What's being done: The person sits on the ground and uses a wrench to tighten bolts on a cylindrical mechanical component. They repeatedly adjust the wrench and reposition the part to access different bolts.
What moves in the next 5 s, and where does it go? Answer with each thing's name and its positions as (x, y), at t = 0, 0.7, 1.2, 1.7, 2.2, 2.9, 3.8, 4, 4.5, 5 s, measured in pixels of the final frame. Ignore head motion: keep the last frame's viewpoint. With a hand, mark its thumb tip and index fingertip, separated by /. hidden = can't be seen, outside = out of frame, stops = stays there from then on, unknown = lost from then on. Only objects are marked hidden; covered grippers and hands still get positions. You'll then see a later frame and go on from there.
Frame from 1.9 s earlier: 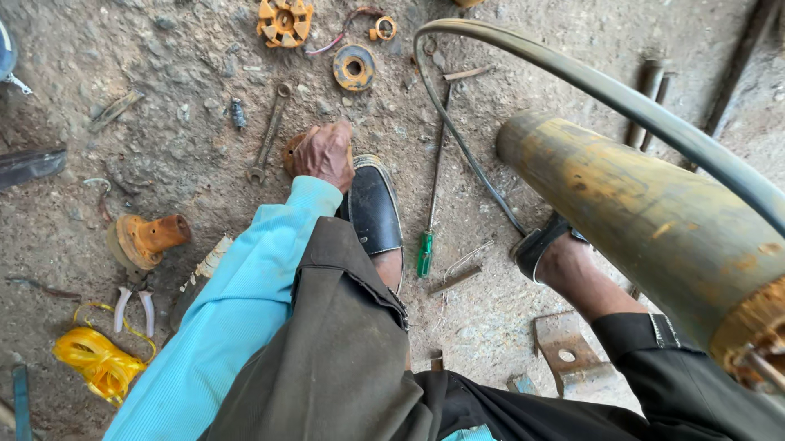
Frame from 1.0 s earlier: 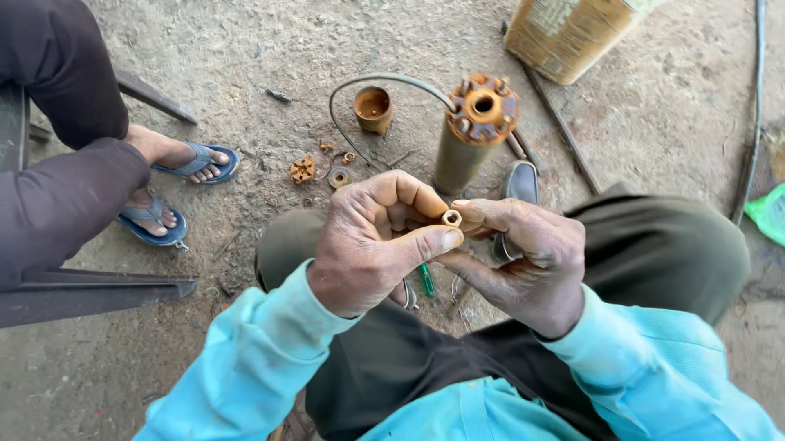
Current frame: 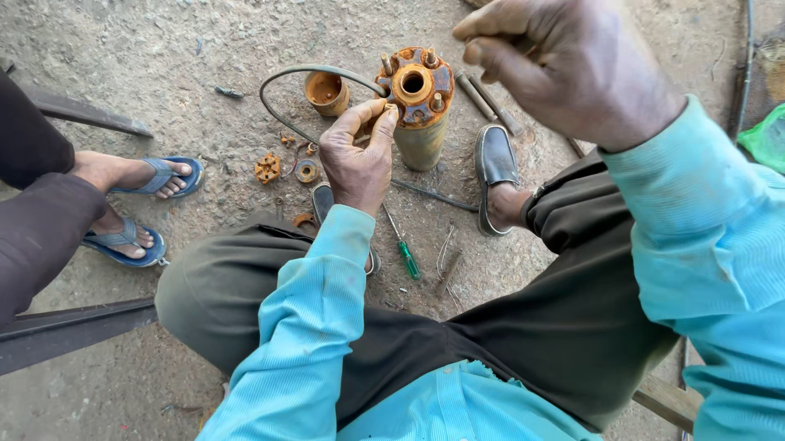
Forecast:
small rusty hex nut: (454, 186) (479, 73) (470, 78) (466, 88) (468, 94) stops
left hand: (392, 112)/(384, 101) (399, 116)/(391, 95) (392, 115)/(396, 100) (405, 116)/(388, 104) (406, 120)/(384, 112) (416, 121)/(397, 105) (404, 107)/(384, 110) (394, 106)/(388, 112) (397, 106)/(417, 102) (402, 103)/(421, 100)
right hand: (473, 49)/(463, 34) (486, 82)/(476, 63) (473, 86)/(463, 70) (474, 94)/(463, 79) (471, 98)/(464, 84) stops

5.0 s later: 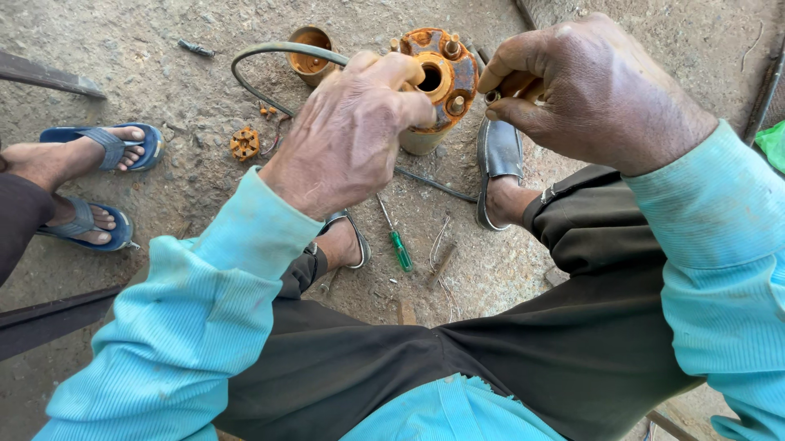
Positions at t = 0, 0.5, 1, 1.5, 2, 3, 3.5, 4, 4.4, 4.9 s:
small rusty hex nut: (493, 97) (491, 94) (459, 102) (459, 97) (462, 92) hidden hidden hidden hidden hidden
left hand: (409, 118)/(433, 113) (403, 118)/(412, 95) (381, 132)/(397, 98) (375, 154)/(381, 108) (372, 159)/(375, 102) (358, 154)/(362, 102) (362, 160)/(364, 101) (395, 124)/(395, 55) (398, 99)/(384, 100) (393, 103)/(395, 86)
right hand: (497, 108)/(489, 87) (497, 105)/(489, 85) (464, 111)/(458, 87) (463, 101)/(456, 82) (454, 103)/(466, 80) (428, 107)/(476, 84) (448, 71)/(469, 66) (451, 71)/(485, 87) (423, 96)/(448, 90) (438, 82)/(445, 54)

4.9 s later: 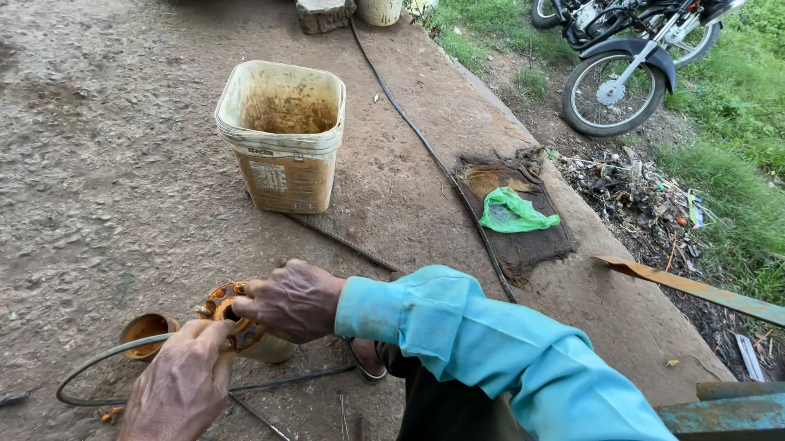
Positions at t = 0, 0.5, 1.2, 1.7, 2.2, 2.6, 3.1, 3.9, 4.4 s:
left hand: (226, 348)/(225, 336) (221, 352)/(218, 333) (226, 341)/(220, 333) (220, 325)/(219, 330) (227, 328)/(220, 326) (225, 325)/(220, 322) (226, 328)/(218, 325) (238, 337)/(224, 324) (233, 335)/(220, 322)
right hand: (248, 320)/(246, 302) (239, 320)/(273, 313) (257, 318)/(278, 306) (252, 319)/(250, 304) (247, 318)/(256, 295) (249, 310)/(255, 298) (241, 307)/(256, 295) (248, 317)/(264, 298) (247, 328)/(251, 301)

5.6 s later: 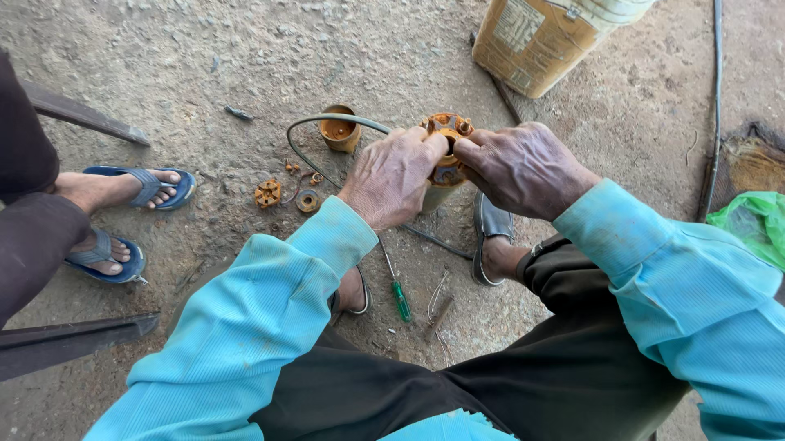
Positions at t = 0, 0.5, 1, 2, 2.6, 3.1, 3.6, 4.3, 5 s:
right hand: (461, 168)/(471, 157) (463, 163)/(472, 154) (462, 174)/(478, 156) (472, 177)/(461, 153) (471, 176)/(463, 154) (471, 175)/(462, 154) (472, 176)/(463, 154) (471, 172)/(469, 151) (466, 166)/(493, 153)

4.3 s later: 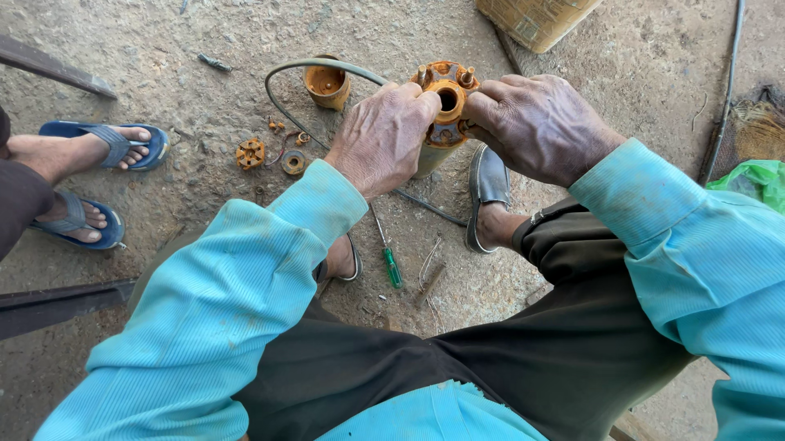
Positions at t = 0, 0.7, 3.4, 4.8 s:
rusty cylindrical pump motor with cable: (440, 116) (440, 116) hidden (457, 133)
small rusty hex nut: (466, 125) hidden hidden (455, 143)
left hand: (420, 128)/(420, 118) (425, 138)/(421, 106) (301, 312)/(301, 305) (267, 235)/(250, 226)
right hand: (470, 132)/(469, 107) (464, 125)/(495, 110) (561, 79)/(568, 69) (545, 64)/(540, 79)

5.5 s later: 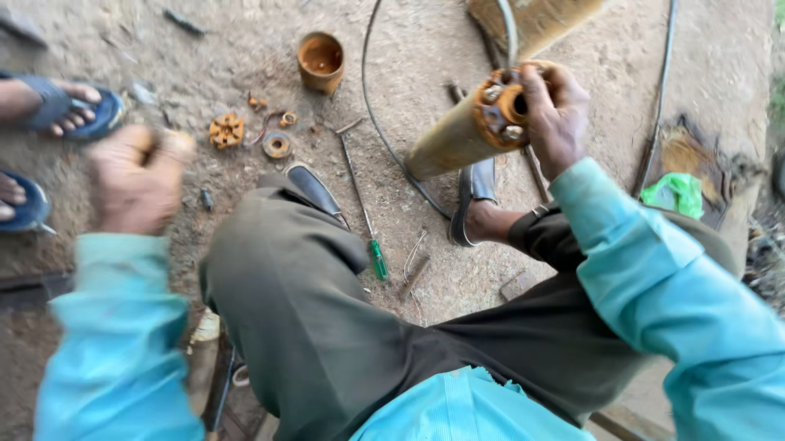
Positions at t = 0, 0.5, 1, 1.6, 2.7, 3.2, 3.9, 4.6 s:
small rusty hex nut: (512, 132) (512, 132) (488, 139) (489, 138) (483, 141) (484, 139) (476, 134) (485, 135)
steel combination wrench: (152, 116) (499, 180) (525, 200) (545, 197) (495, 195) (526, 204) (448, 126) (536, 197)
left hand: (187, 147)/(185, 161) (475, 198)/(480, 197) (513, 198)/(509, 203) (532, 195)/(528, 196) (486, 197)/(489, 198) (512, 183)/(514, 189) (439, 125)/(435, 131) (518, 176)/(521, 189)
right hand: (530, 71)/(523, 69) (518, 83)/(510, 72) (508, 96)/(505, 78) (502, 97)/(502, 77) (506, 100)/(503, 81) (503, 100)/(501, 81) (502, 97)/(497, 81) (474, 67)/(471, 82)

